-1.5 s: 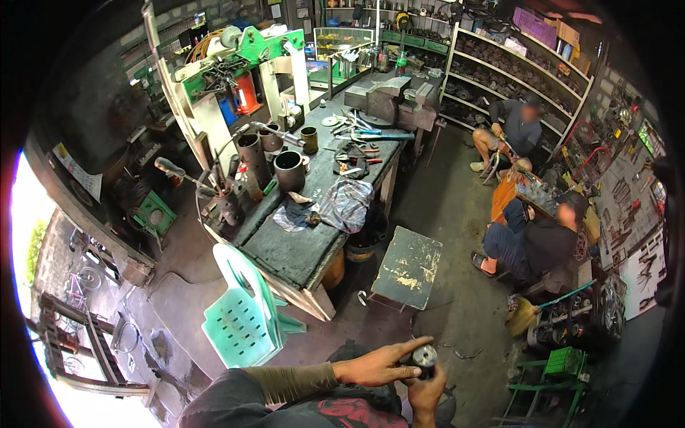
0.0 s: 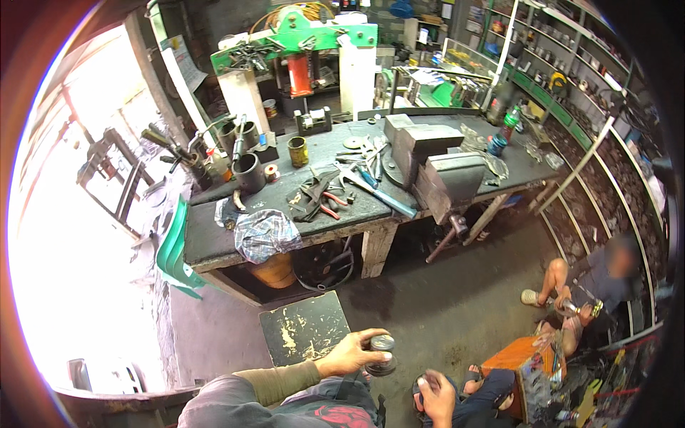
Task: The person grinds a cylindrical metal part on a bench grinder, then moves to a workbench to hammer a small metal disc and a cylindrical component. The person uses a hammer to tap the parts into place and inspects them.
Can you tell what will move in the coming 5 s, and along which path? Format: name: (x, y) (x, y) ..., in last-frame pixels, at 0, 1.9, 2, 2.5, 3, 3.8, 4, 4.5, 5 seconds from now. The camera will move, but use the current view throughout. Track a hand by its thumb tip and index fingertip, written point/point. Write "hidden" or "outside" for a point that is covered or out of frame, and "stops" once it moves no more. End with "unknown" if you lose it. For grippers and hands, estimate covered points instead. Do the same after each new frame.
cylindrical metal part with silver end disc: (380, 354) (439, 153) (447, 139) (442, 121) (445, 128) (448, 121) stops
claw hammer with blue handle: (370, 189) (485, 116) (494, 121) (494, 124) (477, 112) stops
left hand: (389, 356)/(389, 336) (455, 155)/(425, 141) (463, 145)/(437, 129) (456, 125)/(437, 113) (458, 132)/(433, 117) (448, 122)/(439, 117) stops
right hand: (420, 381)/(428, 373) (489, 116)/(476, 121) (495, 119)/(484, 126) (492, 131)/(488, 131) (478, 119)/(470, 111) stops

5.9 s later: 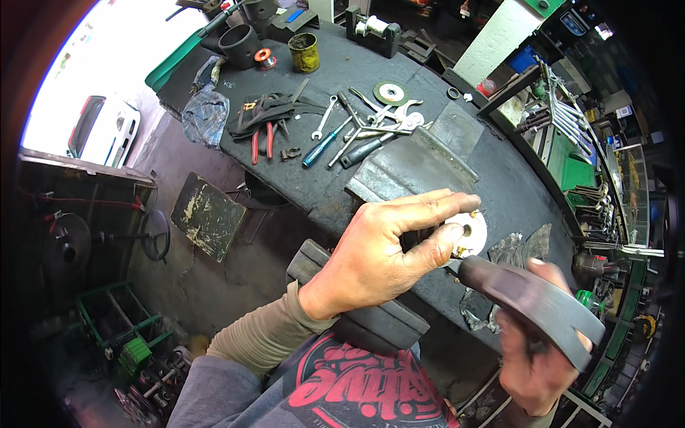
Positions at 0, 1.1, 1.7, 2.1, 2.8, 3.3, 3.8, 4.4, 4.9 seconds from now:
claw hammer with blue handle: (531, 304) (549, 263) (556, 242) (561, 259) (588, 223) (536, 219) (540, 218) (532, 232) (542, 220)
left hand: (454, 236)/(464, 201) (453, 238)/(438, 171) (453, 235)/(438, 171) (440, 230)/(436, 191) (476, 267)/(458, 214) (480, 264)/(467, 207) stops
right hand: (499, 317)/(524, 283) (519, 284)/(544, 244) (525, 266)/(543, 225) (537, 278)/(549, 249) (576, 246)/(589, 190) (508, 276)/(524, 203) (504, 282)/(523, 209) (507, 277)/(528, 207) (512, 262)/(541, 197)

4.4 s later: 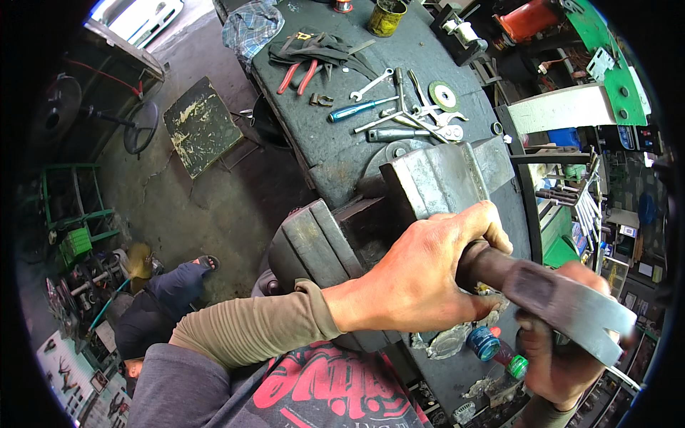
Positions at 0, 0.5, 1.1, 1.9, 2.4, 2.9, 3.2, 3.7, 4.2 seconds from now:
claw hammer with blue handle: (551, 300) (564, 295) (592, 276) (572, 271) (574, 259) (559, 261) (600, 294) (534, 336) (505, 337)
left hand: (489, 303)/(496, 245) (486, 301)/(498, 244) (486, 322)/(511, 208) (480, 312)/(482, 213) (478, 307)/(478, 215) (477, 314)/(477, 220) (459, 325)/(510, 245) (471, 303)/(510, 245) (472, 308)/(499, 253)
right hand: (515, 329)/(556, 277) (526, 318)/(569, 274) (564, 301)/(604, 254) (529, 309)/(573, 248) (535, 293)/(586, 236) (514, 310)/(561, 237) (603, 315)/(614, 281) (537, 342)/(535, 328) (505, 341)/(503, 327)

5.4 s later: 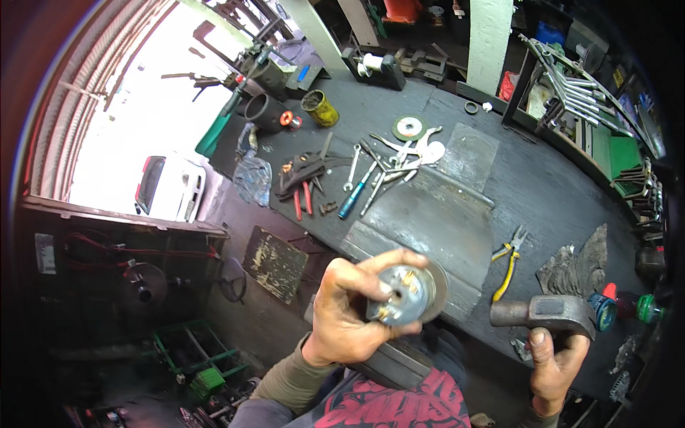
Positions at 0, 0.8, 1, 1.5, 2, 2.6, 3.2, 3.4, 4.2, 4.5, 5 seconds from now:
cylindrical metal part with silver end disc: (406, 294) (436, 273) (434, 274) (439, 272) (440, 271) (436, 273) (427, 275) (423, 275) (417, 275) (413, 279) (411, 282)
claw hammer with blue handle: (548, 317) (524, 352) (520, 349) (525, 353) (537, 339) (532, 304) (531, 290) (533, 280) (556, 275) (548, 285) (535, 287)
left hand: (423, 337)/(375, 285) (430, 301)/(424, 279) (430, 302)/(422, 279) (434, 302)/(427, 279) (439, 304)/(427, 280) (444, 307)/(423, 282) (439, 306)/(419, 279) (436, 306)/(415, 281) (426, 326)/(396, 274) (432, 326)/(400, 278) (430, 324)/(396, 282)
right hand: (530, 337)/(543, 310) (482, 354)/(509, 325) (483, 361)/(515, 326) (487, 358)/(517, 330) (499, 351)/(524, 318) (488, 334)/(507, 293) (482, 324)/(500, 286) (487, 313)/(500, 275) (540, 299)/(543, 275) (539, 301)/(544, 282) (529, 302)/(531, 286)

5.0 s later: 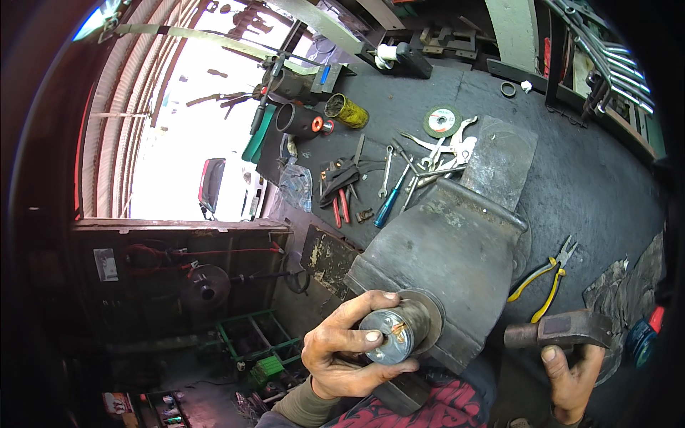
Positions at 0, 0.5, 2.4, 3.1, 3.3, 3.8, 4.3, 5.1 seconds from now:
cylindrical metal part with silver end disc: (397, 331) (382, 342) (378, 363) (370, 358) (366, 361) (365, 361) (365, 365) (394, 404)
claw hammer with blue handle: (563, 332) (555, 340) outside outside outside outside outside (526, 377)
left hand: (414, 372)/(373, 334) (422, 357)/(385, 325) (412, 359)/(456, 331) (406, 357)/(457, 305) (405, 357)/(452, 302) (408, 354)/(451, 300) (405, 353)/(450, 296) (417, 408)/(419, 364)
right hand: (548, 352)/(561, 328) (536, 353)/(540, 331) outside/(434, 421) (427, 417)/(453, 403) (434, 423)/(470, 403) (435, 414)/(472, 390) outside/(516, 405) (506, 382)/(514, 372)

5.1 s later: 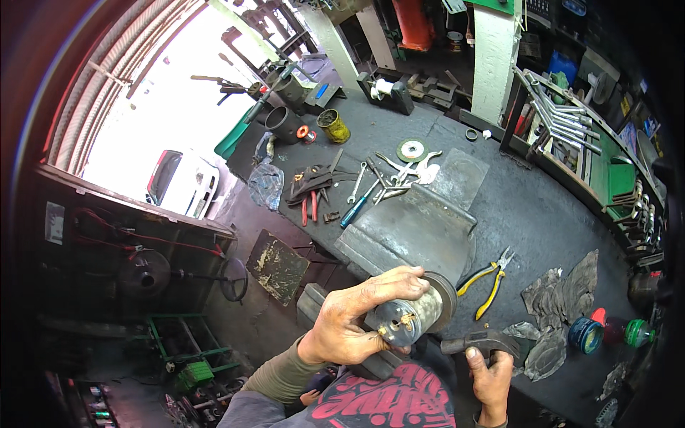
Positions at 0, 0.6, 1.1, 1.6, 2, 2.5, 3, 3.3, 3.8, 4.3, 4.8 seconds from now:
cylindrical metal part with silver end disc: (411, 312) (436, 301) (461, 167) (460, 171) (460, 171) hidden hidden hidden hidden hidden hidden
claw hammer with blue handle: (485, 346) (496, 347) (508, 369) (504, 367) (500, 354) (317, 346) (224, 319) (197, 308) (187, 334) hidden hidden
left hand: (410, 349)/(418, 289) (426, 336)/(431, 265) (447, 182)/(462, 155) (419, 169)/(430, 121) (245, 220)/(245, 208) (298, 332)/(297, 329) (275, 332)/(276, 332) (252, 362)/(256, 364) (236, 403)/(237, 404) (228, 410)/(228, 414) (234, 412)/(236, 415)
right hand: (469, 350)/(473, 345) (479, 351)/(482, 347) (491, 373)/(489, 365) (492, 368)/(491, 359) (490, 358)/(489, 359) (317, 372)/(328, 363) (220, 318)/(224, 316) (199, 313)/(201, 310) (189, 341)/(191, 339) stops

